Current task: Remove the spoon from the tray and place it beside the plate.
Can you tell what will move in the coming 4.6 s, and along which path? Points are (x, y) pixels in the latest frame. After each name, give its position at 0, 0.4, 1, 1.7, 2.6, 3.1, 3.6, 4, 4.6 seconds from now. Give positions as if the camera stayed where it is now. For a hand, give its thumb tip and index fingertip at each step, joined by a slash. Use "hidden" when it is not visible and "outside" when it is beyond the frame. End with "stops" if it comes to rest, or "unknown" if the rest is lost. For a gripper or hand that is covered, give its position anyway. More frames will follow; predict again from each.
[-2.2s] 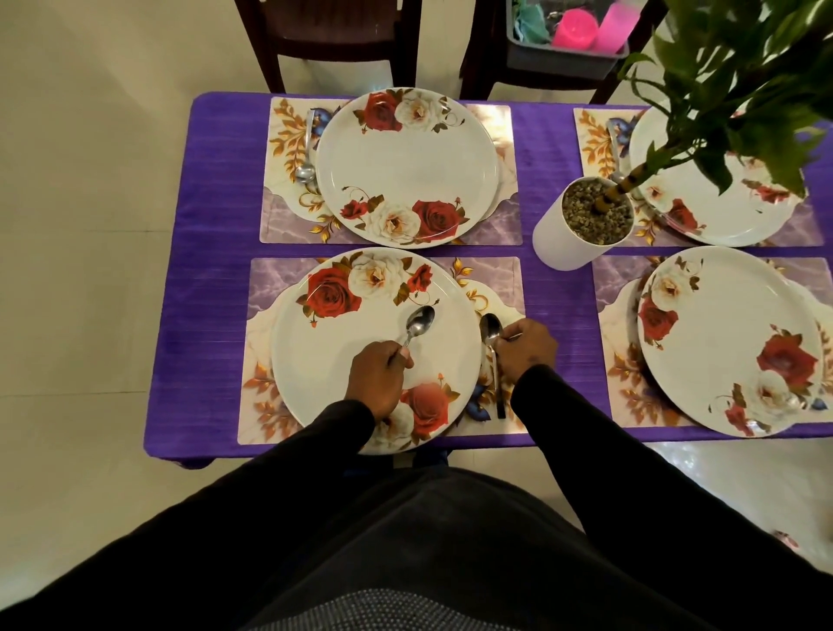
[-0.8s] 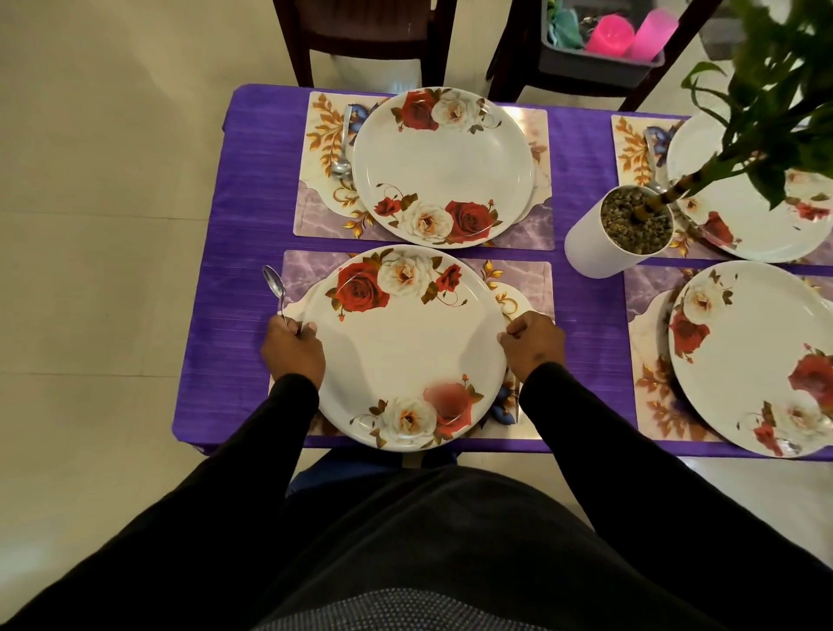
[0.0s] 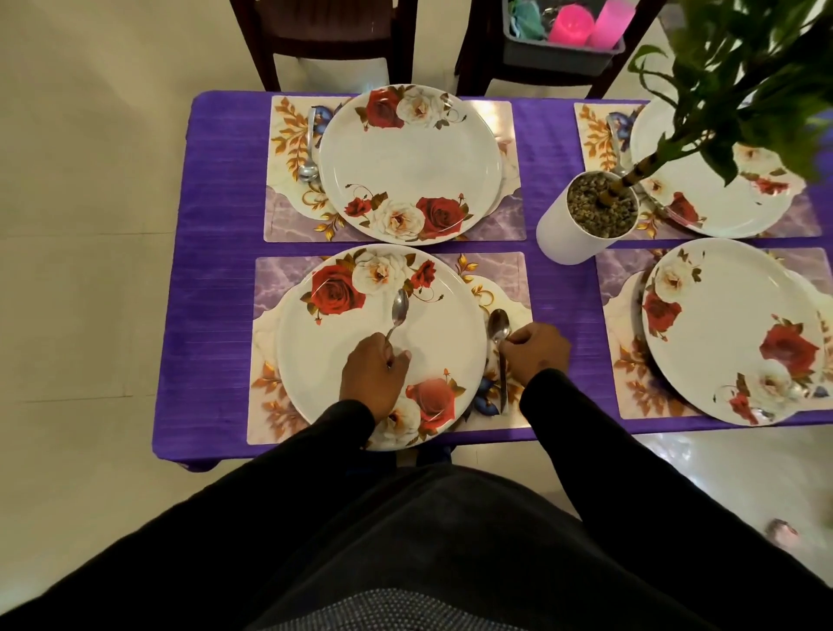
steel spoon: (392, 329) (390, 329) (391, 328) (499, 322) (775, 323) (808, 322) (818, 319) (818, 337) (811, 342)
left hand: (404, 349)/(387, 364) (400, 350)/(386, 363) (403, 347)/(386, 362) (494, 340)/(502, 365) (664, 338)/(651, 342) (660, 335)/(644, 345) (642, 330)/(625, 345) stops
right hand: (505, 338)/(511, 343) (502, 339)/(504, 343) (532, 320)/(529, 328) (498, 330)/(493, 343) (771, 320)/(769, 322) (803, 318)/(807, 322) (820, 316)/(829, 317) (822, 332)/(824, 335) (821, 335)/(820, 337)

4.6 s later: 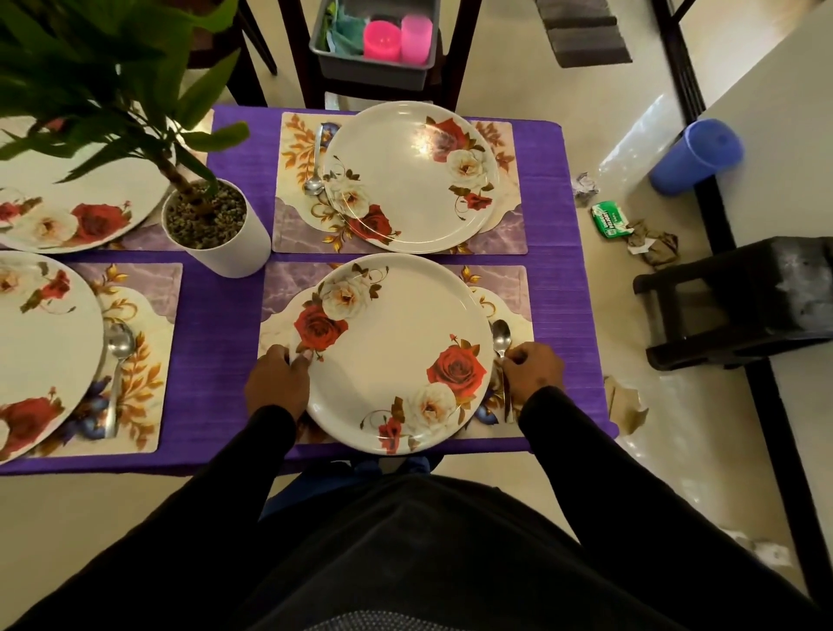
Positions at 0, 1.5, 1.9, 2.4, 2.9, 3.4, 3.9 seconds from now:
left hand: (303, 349)/(290, 364) (301, 348)/(291, 365) (294, 347)/(285, 358) (298, 337)/(282, 335) (394, 312)/(392, 310) (521, 320)/(520, 319) (592, 303)/(582, 301)
right hand: (505, 358)/(506, 360) (497, 357)/(499, 361) (507, 331)/(510, 338) (469, 338)/(468, 342) (464, 322)/(463, 332) (596, 302)/(600, 314) (619, 291)/(623, 302)

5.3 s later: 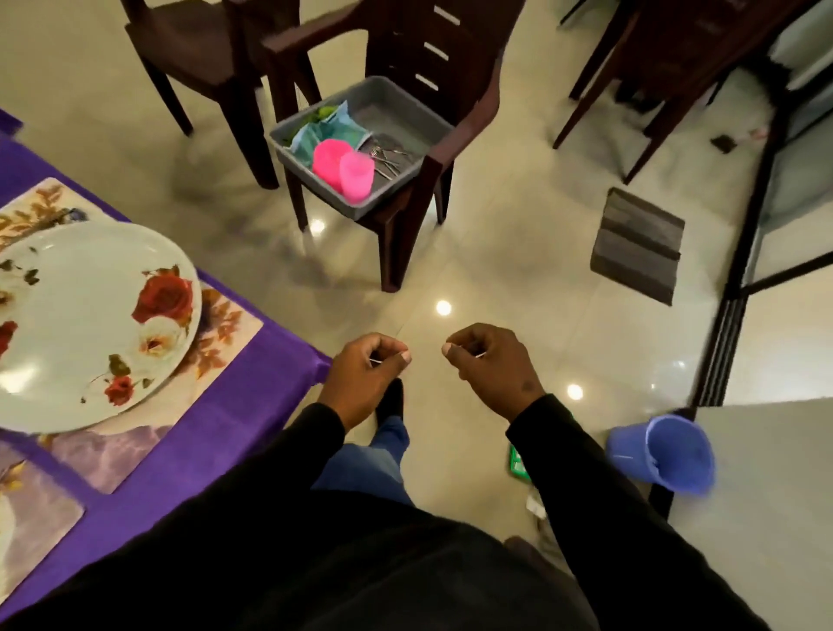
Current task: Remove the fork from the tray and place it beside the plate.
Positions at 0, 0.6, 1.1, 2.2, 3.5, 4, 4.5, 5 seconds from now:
steel fork: hidden (379, 174) (379, 174) (379, 174) (385, 143) (332, 68) (266, 109) (202, 246)
steel fork: hidden (382, 149) (382, 149) (382, 140) (387, 106) (350, 13) (279, 43) (199, 184)
steel fork: hidden (378, 161) (378, 161) (368, 157) (377, 122) (330, 31) (251, 89) (168, 247)
steel fork: hidden hidden hidden (358, 156) (363, 113) (305, 26) (225, 98) (170, 276)
left hand: (406, 355)/(406, 354) (460, 130)/(458, 139) (431, 94)/(437, 100) (376, 144)/(371, 158) (381, 128)/(377, 116) (330, 19)/(325, 18) (249, 77)/(250, 81) (174, 231)/(173, 240)
right hand: (444, 346)/(448, 350) (460, 127)/(461, 131) (422, 74)/(431, 94) (383, 143)/(386, 145) (386, 123)/(386, 115) (339, 28)/(340, 33) (262, 67)/(272, 63) (186, 210)/(198, 210)

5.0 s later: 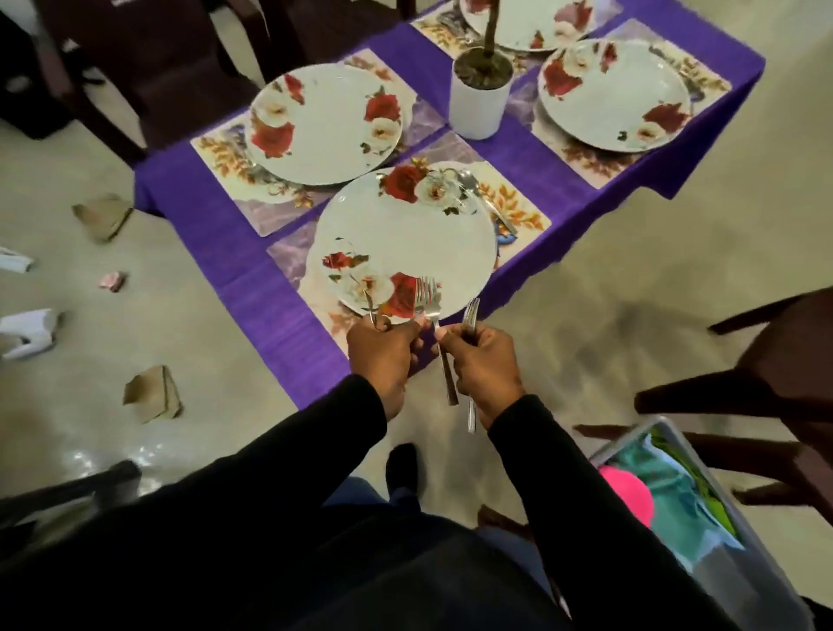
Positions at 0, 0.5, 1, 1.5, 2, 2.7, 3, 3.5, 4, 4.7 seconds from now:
steel fork: (439, 338) (353, 318) (331, 318) (335, 314) (337, 315) (336, 314) (336, 314) (336, 312) (334, 309) (345, 324)
steel fork: (471, 349) (371, 296) (348, 319) (345, 328) (344, 330) (342, 329) (342, 330) (361, 342) (387, 312) (420, 273)
steel fork: (418, 312) (297, 296) (289, 302) (293, 297) (294, 295) (295, 292) (295, 293) (294, 293) (288, 295) (313, 285)
steel fork: (372, 312) (272, 291) (268, 308) (274, 296) (276, 294) (277, 287) (277, 287) (276, 287) (271, 288) (295, 274)
left hand: (423, 319)/(415, 318) (337, 292)/(318, 301) (321, 299)/(306, 315) (318, 294)/(302, 313) (323, 295)/(309, 312) (322, 291)/(303, 309) (319, 291)/(302, 307) (321, 291)/(304, 308) (319, 291)/(303, 310) (340, 283)/(322, 295)
right hand: (444, 332)/(437, 344) (346, 305)/(348, 308) (348, 334)/(336, 319) (366, 336)/(339, 329) (362, 342)/(348, 332) (354, 343)/(349, 332) (351, 342)/(345, 329) (371, 350)/(366, 336) (353, 333)/(365, 334) (408, 280)/(414, 265)

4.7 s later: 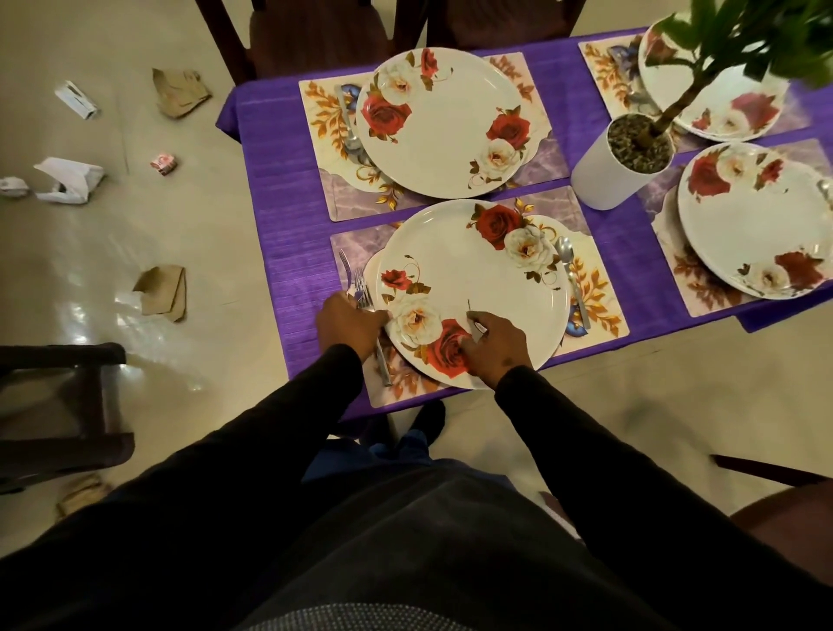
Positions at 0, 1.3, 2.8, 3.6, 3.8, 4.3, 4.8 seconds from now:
steel fork: (474, 329) (464, 313) (705, 249) (687, 242) (686, 242) (691, 242) (708, 239)
steel fork: (362, 298) (406, 280) (670, 210) (655, 209) (653, 208) (662, 205) (721, 188)
steel fork: (349, 278) (400, 263) (664, 196) (652, 196) (650, 195) (659, 192) (717, 183)
left hand: (390, 307)/(367, 309) (410, 291)/(412, 305) (681, 233)/(669, 230) (667, 222)/(656, 223) (664, 224)/(654, 225) (669, 223)/(669, 224) (729, 188)/(725, 211)
right hand: (459, 336)/(470, 316) (465, 310)/(458, 308) (712, 281)/(698, 247) (704, 288)/(683, 268) (701, 289)/(682, 269) (702, 277)/(690, 277) (745, 229)/(742, 241)

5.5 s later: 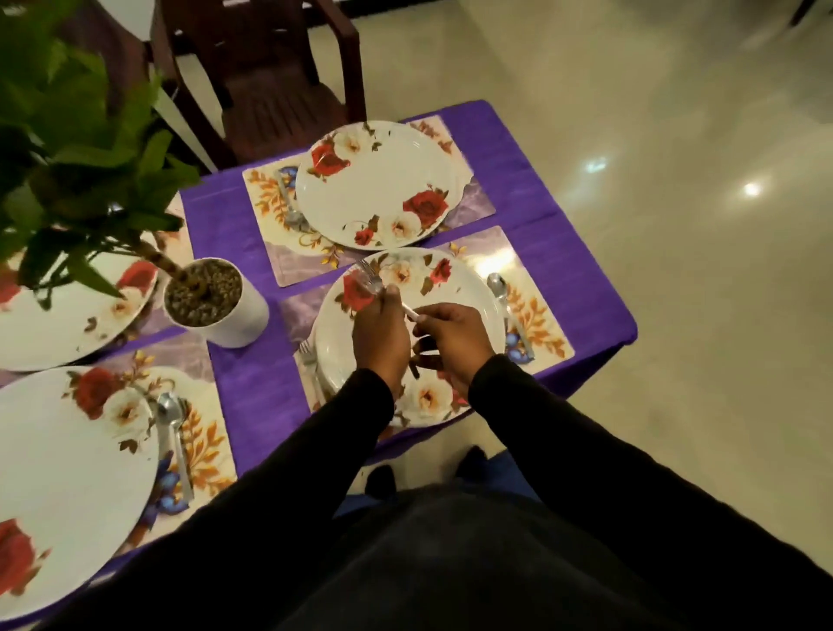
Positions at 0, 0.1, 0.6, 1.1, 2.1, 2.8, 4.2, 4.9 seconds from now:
steel fork: (398, 302) (432, 271) (656, 242) (669, 179) (580, 38) (475, 97) (457, 145) (477, 108)
steel fork: (375, 286) (411, 272) (603, 229) (588, 196) (564, 91) (481, 170) (477, 199) (433, 103)
left hand: (387, 281)/(411, 297) (420, 268)/(441, 284) (621, 226)/(629, 248) (604, 191)/(609, 201) (561, 80)/(568, 86) (478, 154)/(479, 157) (466, 183)/(470, 190) (444, 102)/(430, 94)
right hand: (419, 324)/(407, 321) (453, 304)/(444, 295) (669, 261)/(657, 263) (691, 182)/(679, 187) (564, 34)/(563, 36) (457, 85)/(451, 89) (439, 126)/(434, 138) (445, 87)/(437, 102)

